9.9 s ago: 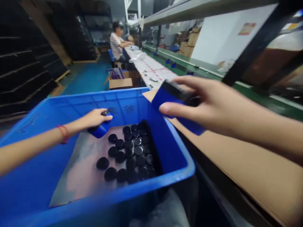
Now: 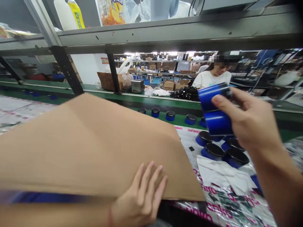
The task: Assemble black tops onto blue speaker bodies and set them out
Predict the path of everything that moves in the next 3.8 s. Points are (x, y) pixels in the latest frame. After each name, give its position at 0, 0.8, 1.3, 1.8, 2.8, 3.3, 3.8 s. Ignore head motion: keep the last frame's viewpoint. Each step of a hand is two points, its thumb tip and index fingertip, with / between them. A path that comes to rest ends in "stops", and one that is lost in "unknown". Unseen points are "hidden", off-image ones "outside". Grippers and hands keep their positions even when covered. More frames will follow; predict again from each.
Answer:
flat brown cardboard sheet: (95, 151) (145, 157) (139, 156) (138, 158) (156, 148) (158, 139) (158, 139)
pair of blue speakers with black tops: (217, 109) (163, 144) (162, 141) (161, 139) (161, 139) (162, 142) (162, 142)
shallow cardboard tray: hidden (69, 133) (61, 137) (61, 136) (79, 124) stops
blue speaker body: hidden (73, 129) (73, 129) (72, 127) (90, 124) stops
blue speaker with black top: hidden (133, 109) (133, 109) (133, 109) (133, 109) (133, 109) (146, 103)
left hand: (158, 198)/(166, 178) (42, 158)/(45, 158) (40, 150)/(28, 157) (70, 139)/(74, 138) (131, 149)/(130, 133) (141, 114)/(140, 104) (146, 109)/(142, 102)
right hand: (211, 96)/(217, 87) (154, 135)/(157, 128) (153, 132)/(158, 127) (152, 134)/(156, 128) (157, 138)/(159, 126) (173, 139)/(173, 126) (168, 146)/(172, 133)

